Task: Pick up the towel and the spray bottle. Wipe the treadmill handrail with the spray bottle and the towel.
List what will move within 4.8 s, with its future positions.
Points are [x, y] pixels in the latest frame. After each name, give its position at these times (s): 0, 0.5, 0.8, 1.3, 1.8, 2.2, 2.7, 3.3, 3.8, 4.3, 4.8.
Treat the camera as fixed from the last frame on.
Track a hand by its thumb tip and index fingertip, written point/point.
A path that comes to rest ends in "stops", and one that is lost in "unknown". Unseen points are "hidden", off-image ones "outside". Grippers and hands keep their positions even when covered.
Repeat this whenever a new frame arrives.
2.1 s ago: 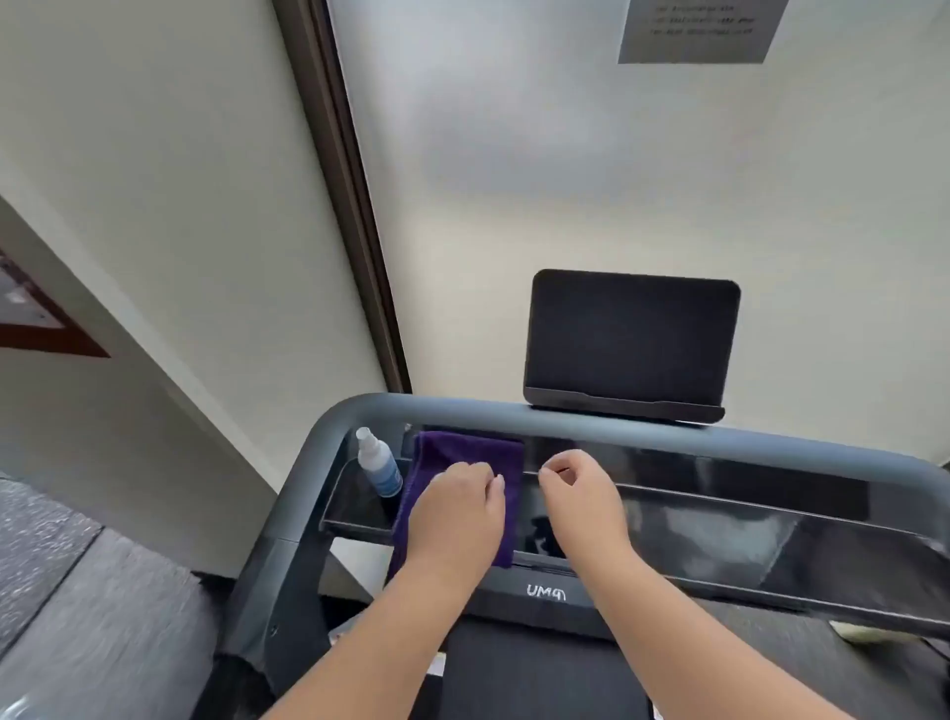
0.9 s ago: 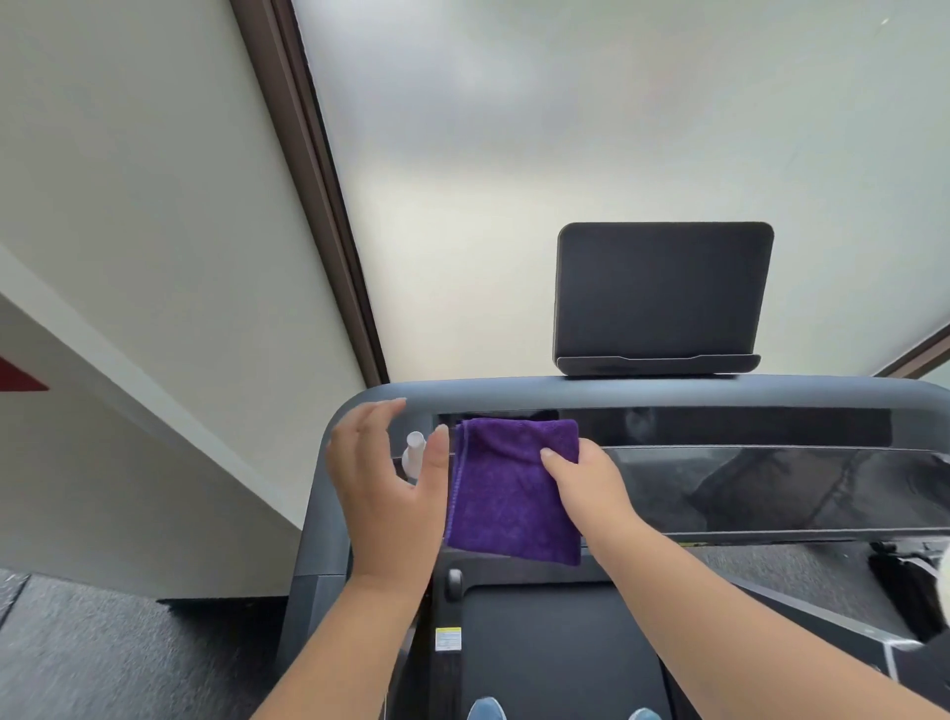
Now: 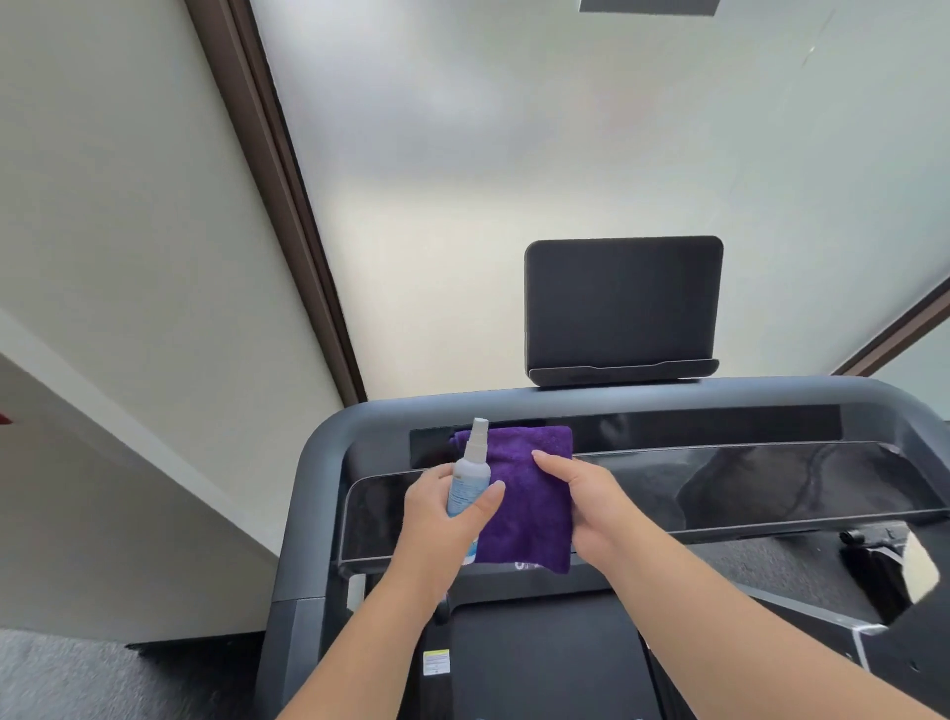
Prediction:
purple towel: [520, 497] [677, 469] [823, 479] outside outside outside outside outside outside outside [917, 391]
small spray bottle with blue label: [469, 490] [605, 487] [746, 477] outside [883, 420] [843, 394] [875, 411] [872, 411] [873, 419] [886, 425] [835, 423]
left hand: [505, 480]/[492, 496] [648, 498]/[630, 502] [808, 486]/[774, 507] outside [938, 407]/[905, 422] [879, 381]/[880, 325] [882, 413]/[931, 379] [870, 415]/[918, 383] [877, 423]/[919, 387] [917, 429]/[938, 375] [863, 413]/[879, 374]
right hand: [531, 460]/[518, 465] [688, 427]/[656, 432] [826, 433]/[780, 424] outside/[937, 456] outside/[934, 479] outside/[939, 500] outside outside outside outside [842, 411]/[861, 369]

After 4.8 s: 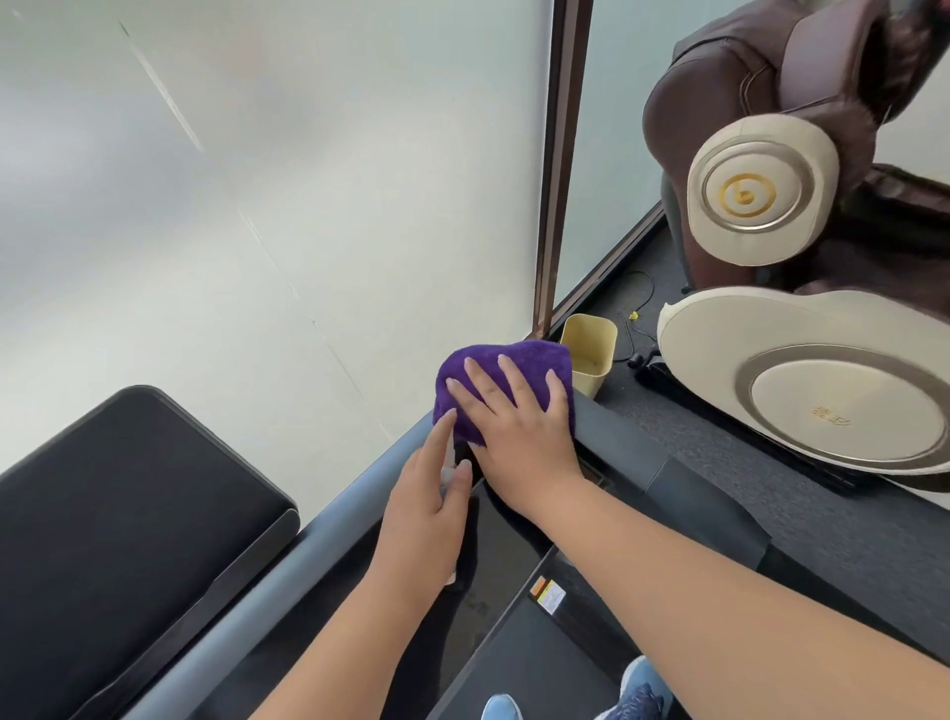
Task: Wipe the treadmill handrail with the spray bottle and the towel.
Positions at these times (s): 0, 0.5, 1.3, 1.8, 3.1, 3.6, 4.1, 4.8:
purple towel: [503, 389] [617, 435] [565, 403] [573, 419] [512, 434] [534, 444] [511, 501] [437, 501]
small spray bottle with blue label: [450, 493] [495, 473] [477, 502] [478, 490] [429, 521] [421, 521] [394, 533] [357, 549]
left hand: [465, 464]/[453, 407] [510, 469]/[493, 397] [488, 496]/[462, 414] [482, 492]/[483, 420] [441, 516]/[436, 438] [426, 523]/[413, 439] [401, 538]/[385, 455] [371, 555]/[352, 466]
right hand: [470, 437]/[458, 377] [628, 476]/[628, 417] [539, 425]/[548, 375] [577, 463]/[571, 408] [504, 492]/[494, 437] [486, 461]/[506, 416] [510, 565]/[490, 503] [419, 578]/[405, 507]

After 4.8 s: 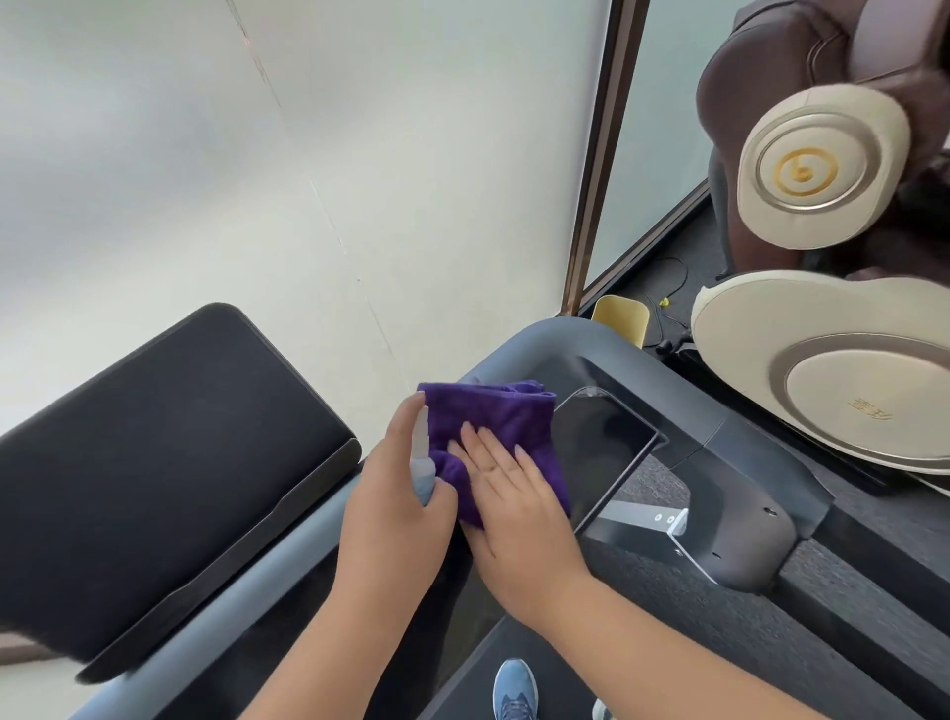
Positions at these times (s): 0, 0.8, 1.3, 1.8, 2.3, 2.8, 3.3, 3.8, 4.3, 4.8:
purple towel: [493, 442] [496, 496] [546, 539] [511, 503] [883, 477] [728, 431] [668, 399] [626, 356] [667, 434] [592, 338]
small spray bottle with blue label: [423, 475] [413, 455] [612, 427] [652, 449] [643, 385] [592, 443] [589, 463] [568, 465] [571, 457] [524, 487]
left hand: [435, 483]/[421, 395] [422, 465]/[415, 369] [618, 435]/[640, 345] [657, 453]/[679, 364] [648, 398]/[662, 277] [599, 451]/[608, 349] [599, 470]/[596, 371] [580, 470]/[566, 376] [589, 463]/[575, 369] [541, 489]/[514, 400]
right hand: [474, 514]/[461, 447] [468, 577]/[443, 509] [509, 585]/[489, 530] [528, 589]/[497, 547] [920, 423]/[907, 417] [687, 440]/[708, 378] [643, 451]/[641, 388] [596, 367]/[603, 321] [655, 503]/[636, 433] [556, 359]/[559, 314]

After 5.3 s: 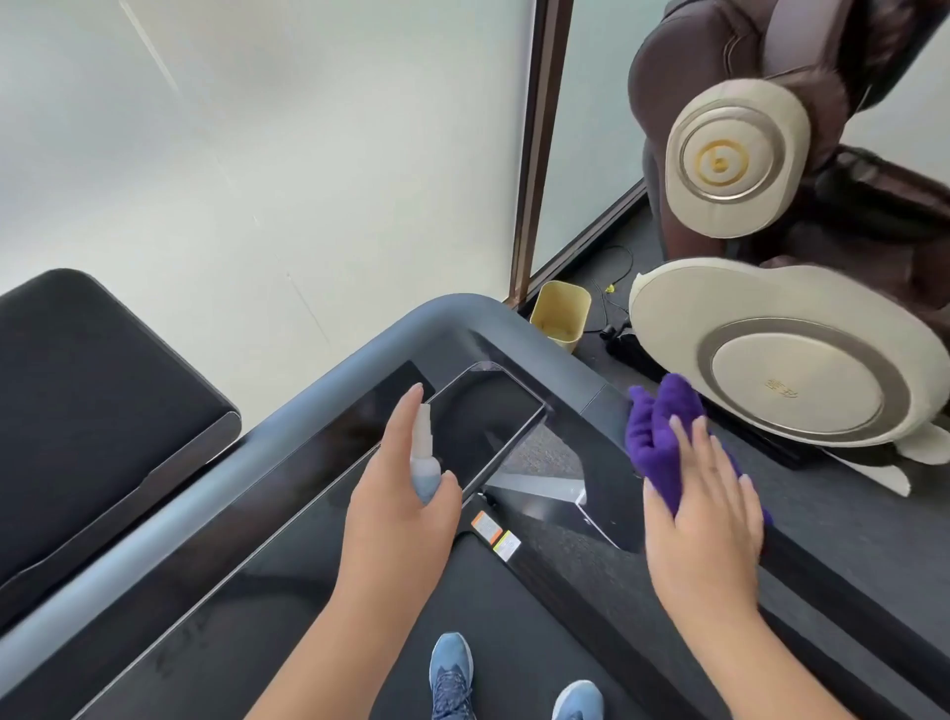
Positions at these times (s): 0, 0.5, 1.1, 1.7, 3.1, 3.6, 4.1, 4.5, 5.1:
purple towel: [675, 442] [475, 365] [490, 419] outside [589, 379] [906, 624] outside outside [825, 568]
small spray bottle with blue label: [425, 472] [400, 499] [426, 498] [619, 502] [522, 400] [700, 503] [689, 576] [685, 538] [703, 541]
left hand: [444, 476]/[426, 387] [423, 501]/[400, 408] [447, 504]/[426, 403] [623, 509]/[650, 424] [542, 414]/[565, 336] [709, 514]/[756, 437] [689, 586]/[735, 515] [692, 549]/[727, 468] [715, 554]/[747, 473]
right hand: [649, 487]/[666, 431] [432, 425]/[434, 363] [454, 437]/[435, 421] outside [528, 396]/[546, 341] [834, 605]/[863, 564] outside outside [752, 555]/[774, 506]

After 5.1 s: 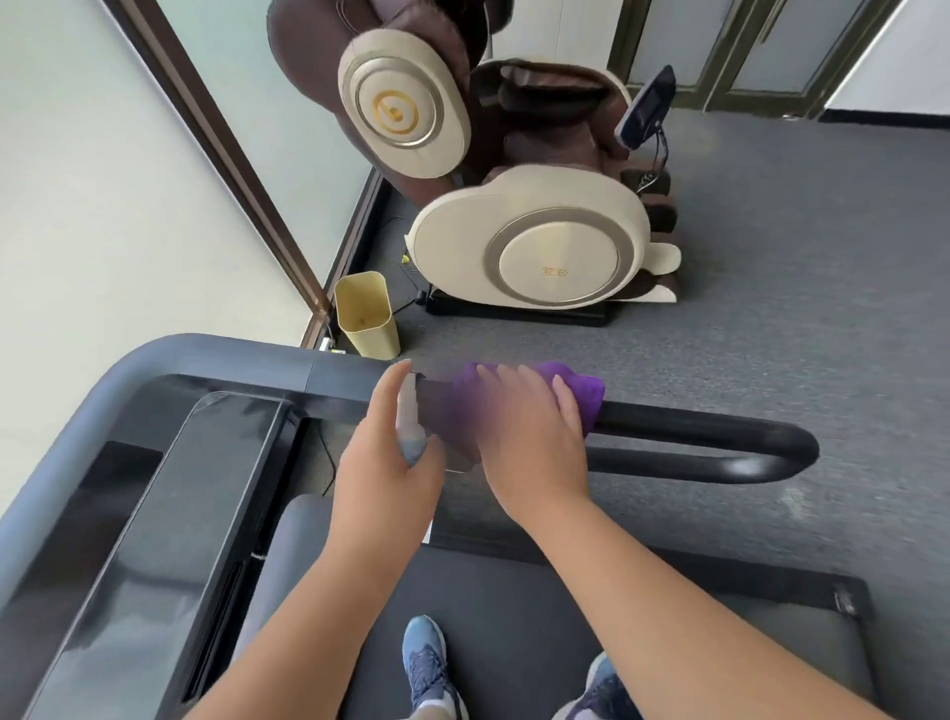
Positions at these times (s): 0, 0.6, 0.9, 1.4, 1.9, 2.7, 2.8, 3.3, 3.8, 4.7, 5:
purple towel: [534, 395] [804, 434] [607, 413] [475, 377] [828, 554] outside outside [747, 428] [765, 480] [819, 419] [808, 466]
small spray bottle with blue label: [411, 435] [547, 460] [448, 467] [404, 469] [736, 453] [763, 460] [775, 458] [696, 440] [678, 444] [623, 477] [658, 526]
left hand: [429, 439]/[412, 363] [562, 463]/[554, 383] [467, 469]/[450, 387] [418, 478]/[410, 386] [738, 460]/[770, 376] [761, 469]/[785, 380] [766, 465]/[802, 360] [699, 448]/[724, 348] [678, 454]/[703, 364] [633, 486]/[647, 412] [682, 523]/[676, 473]
right hand: [483, 419]/[490, 372] [760, 422]/[760, 416] [535, 416]/[548, 378] [474, 379]/[453, 393] [882, 528]/[828, 513] outside outside [672, 430]/[668, 397] [819, 461]/[760, 445] [842, 408]/[799, 434] [867, 448]/[814, 447]

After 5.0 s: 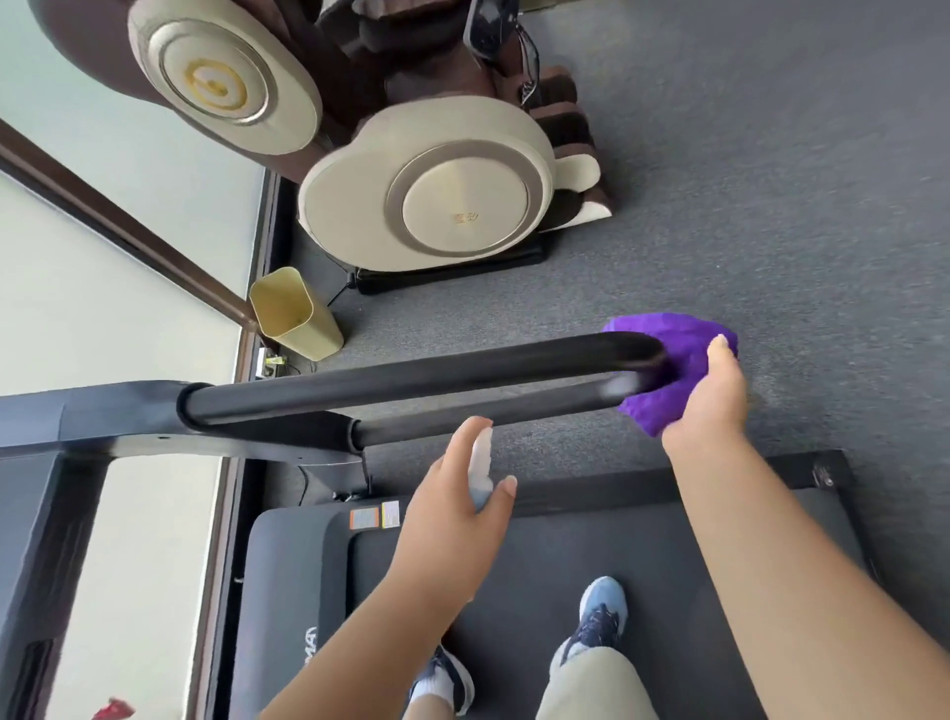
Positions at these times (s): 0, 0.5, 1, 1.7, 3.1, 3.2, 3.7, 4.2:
purple towel: [675, 368] [650, 522] [642, 503] [614, 414] [558, 390] [615, 394] [385, 429] [559, 389]
small spray bottle with blue label: [481, 487] [558, 437] [481, 445] [402, 476] [413, 457] [396, 460] [295, 506] [372, 497]
left hand: [511, 476]/[494, 422] [566, 434]/[559, 387] [489, 448]/[477, 394] [420, 459]/[400, 413] [428, 440]/[402, 398] [409, 448]/[381, 404] [315, 499]/[285, 453] [389, 479]/[356, 431]
right hand: [726, 333]/[681, 345] [707, 513]/[670, 492] [699, 493]/[660, 469] [553, 412]/[573, 379] [554, 388]/[579, 403] [541, 386]/[563, 404] [333, 443]/[361, 413] [537, 417]/[544, 404]

